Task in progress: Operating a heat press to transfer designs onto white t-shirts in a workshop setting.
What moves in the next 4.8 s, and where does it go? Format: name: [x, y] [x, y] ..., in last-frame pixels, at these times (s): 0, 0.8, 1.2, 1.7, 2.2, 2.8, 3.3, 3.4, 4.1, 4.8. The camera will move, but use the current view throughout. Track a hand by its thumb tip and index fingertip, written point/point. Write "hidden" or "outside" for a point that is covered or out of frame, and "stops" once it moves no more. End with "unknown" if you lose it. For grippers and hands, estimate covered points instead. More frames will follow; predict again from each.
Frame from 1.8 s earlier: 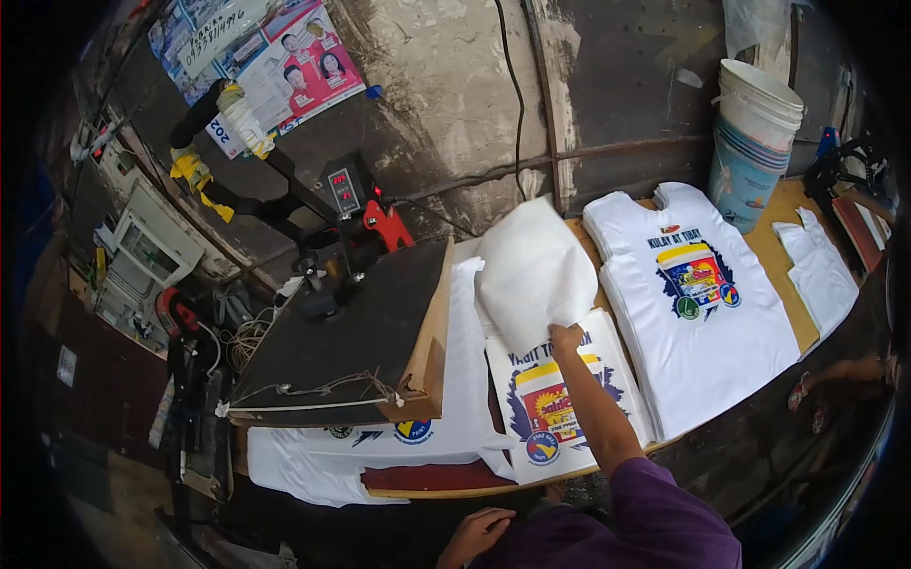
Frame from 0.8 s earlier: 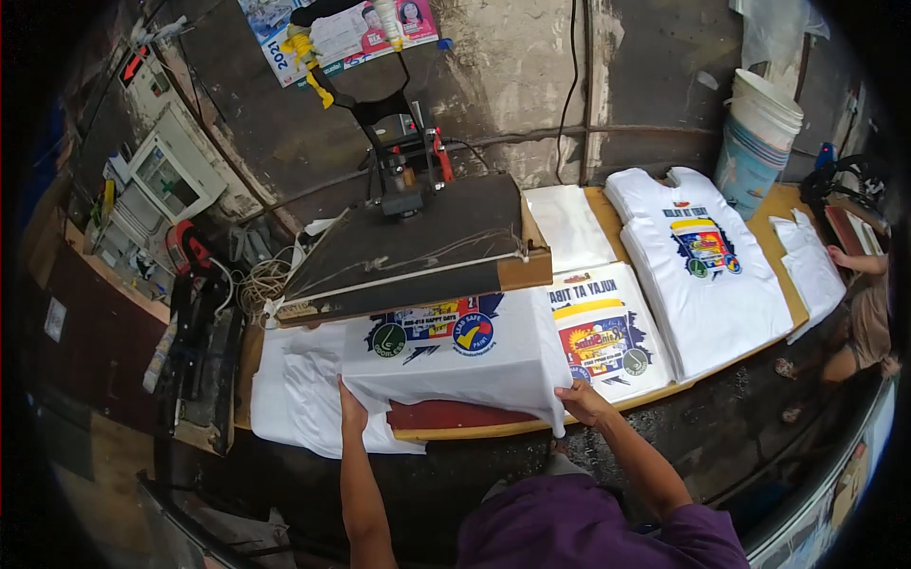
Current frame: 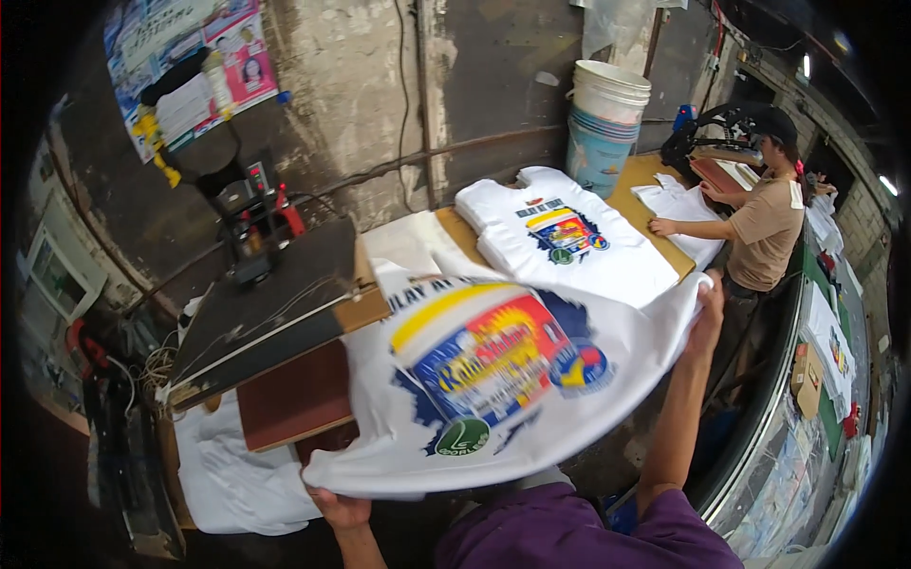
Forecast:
white shirt panel with colorful print: [491, 373] [622, 212] [651, 178] [586, 229] [598, 245] [595, 255] [592, 251] [593, 248] [573, 247] [560, 243]
left hand: [316, 495]/[310, 452] [482, 180]/[457, 171] [535, 212]/[505, 184] [534, 314]/[515, 294] [544, 340]/[532, 322] [551, 369]/[532, 338] [553, 365]/[539, 335] [560, 346]/[547, 322] [489, 255]/[485, 253] [445, 218]/[441, 225]
right hand: [698, 289]/[696, 266] [651, 143]/[643, 131] [684, 166]/[681, 147] [643, 248]/[637, 234] [662, 266]/[656, 256] [671, 282]/[662, 265] [664, 278]/[659, 261] [650, 276]/[647, 258] [616, 264]/[613, 249] [571, 200]/[568, 193]

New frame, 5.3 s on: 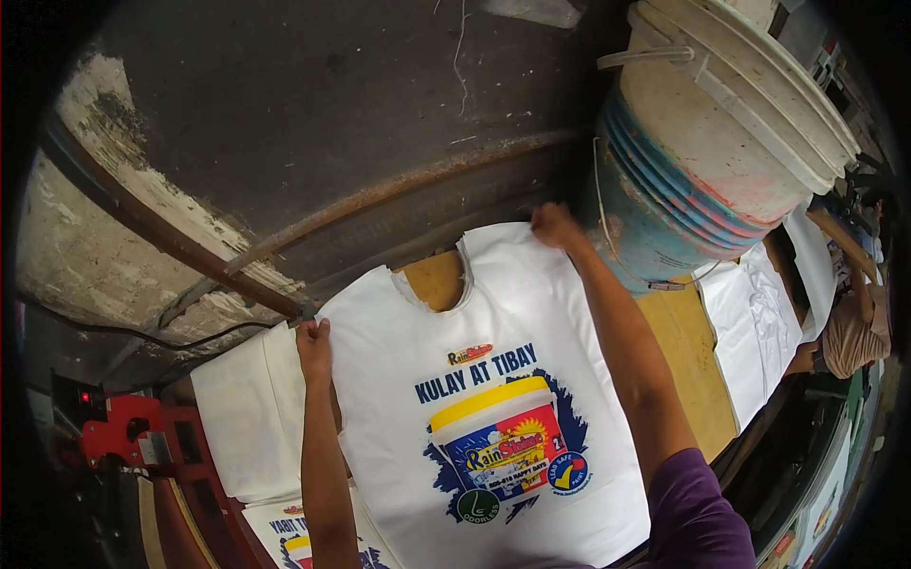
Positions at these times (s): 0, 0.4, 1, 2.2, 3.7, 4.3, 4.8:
white shirt panel with colorful print: [498, 438] [475, 446] [504, 455] stops
plain white shirt panel: outside outside outside outside [200, 567] hidden hidden
left hand: [305, 331]/[301, 339] [297, 342]/[292, 345] [403, 397]/[367, 368] outside outside unknown
right hand: [513, 230]/[515, 228] [494, 233]/[494, 230] [466, 354]/[465, 316] outside/[453, 565] [172, 539]/[172, 539] unknown

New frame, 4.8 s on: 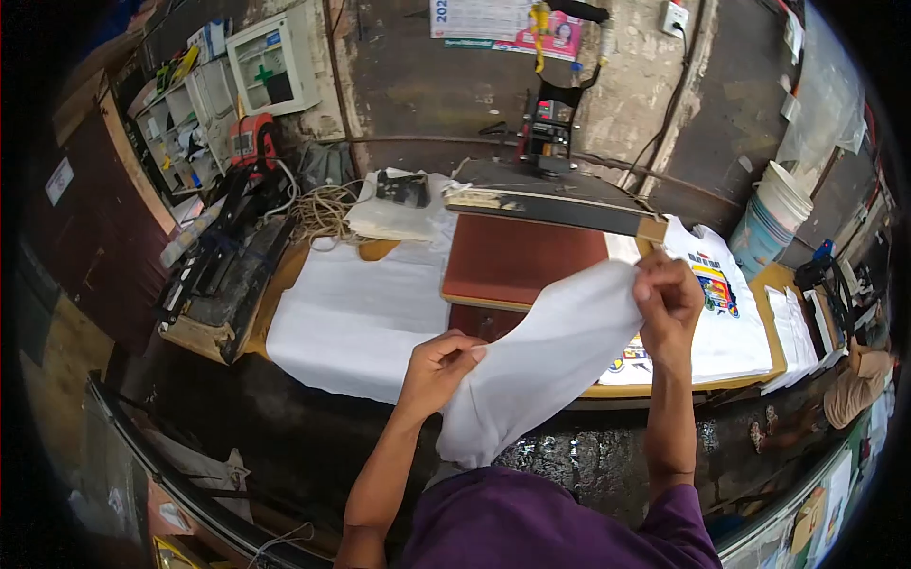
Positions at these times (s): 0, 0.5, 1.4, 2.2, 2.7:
plain white shirt panel: [534, 363] [627, 391] [550, 291] [574, 333] [564, 318]
left hand: [481, 351]/[485, 352] [509, 396]/[514, 390] [417, 314]/[417, 311] [392, 300]/[392, 290] [407, 318]/[408, 308]
right hand: [633, 287]/[641, 287] [662, 389]/[660, 367] [625, 311]/[620, 309] [653, 311]/[650, 298] [640, 326]/[636, 320]

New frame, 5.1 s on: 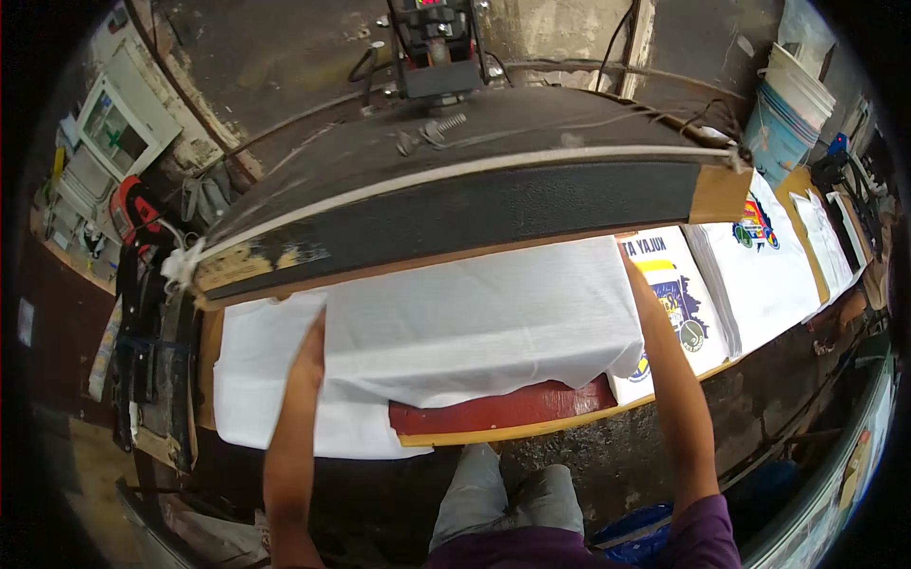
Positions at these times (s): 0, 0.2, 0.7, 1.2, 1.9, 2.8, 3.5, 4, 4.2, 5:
plain white shirt panel: [477, 320] [467, 308] [494, 306] [486, 313] [486, 311] [543, 338] [466, 259] [461, 265] [404, 276] [480, 287]
left hand: [330, 304]/[345, 299] [292, 350]/[311, 338] [351, 295]/[379, 293] [333, 303]/[330, 262] [308, 309]/[314, 279] [372, 368]/[377, 329] [381, 152]/[377, 144] [370, 200]/[394, 201] [348, 292]/[364, 270] [347, 417]/[334, 397]
right hand: [609, 249]/[590, 252] [653, 308]/[661, 266] [641, 297]/[637, 284] [645, 252]/[639, 249] [640, 262]/[628, 216] [694, 277]/[695, 264] [719, 403]/[731, 383] [706, 386]/[712, 368] [696, 340]/[694, 329] [662, 375]/[668, 340]

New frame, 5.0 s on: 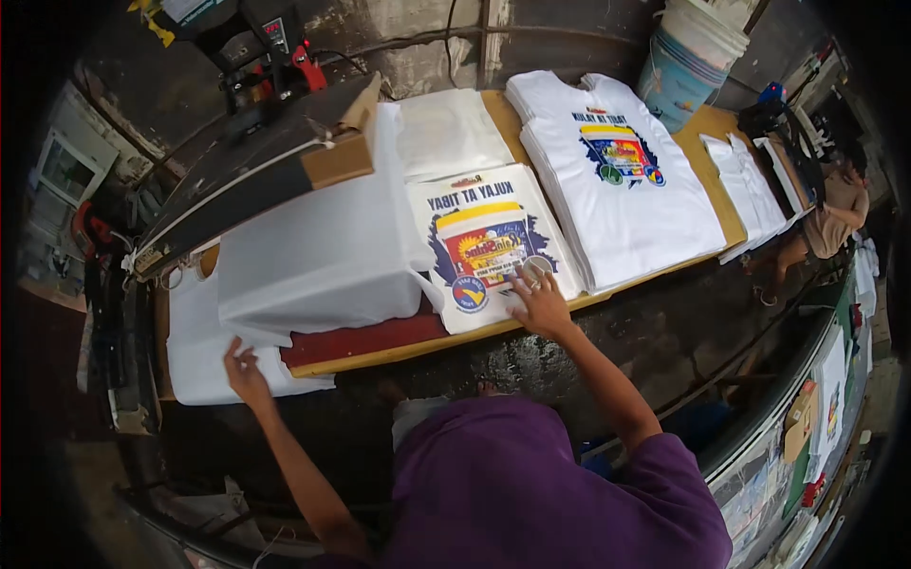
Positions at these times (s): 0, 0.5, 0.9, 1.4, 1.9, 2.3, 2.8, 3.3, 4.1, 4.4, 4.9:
transfer sheet with mirrored design: [488, 245] [494, 258] [500, 254] [572, 244] [574, 332] [406, 530] [257, 352] [298, 240] [277, 261] stops
left hand: [246, 355]/[236, 340] [346, 396]/[342, 382] [374, 320]/[369, 278] [403, 337]/[387, 300] [486, 362]/[439, 308] [367, 476]/[353, 426] [221, 364]/[210, 336] [255, 274]/[251, 256] [316, 322]/[299, 283] [321, 323]/[304, 282] [314, 323]/[296, 281]
right hand: [511, 309]/[514, 277] [511, 327]/[504, 314] [512, 320]/[509, 313] [585, 254]/[586, 251] [625, 326]/[636, 306] [646, 449]/[665, 395] [432, 320]/[436, 284] [390, 238]/[395, 218] [330, 317]/[329, 274] stops

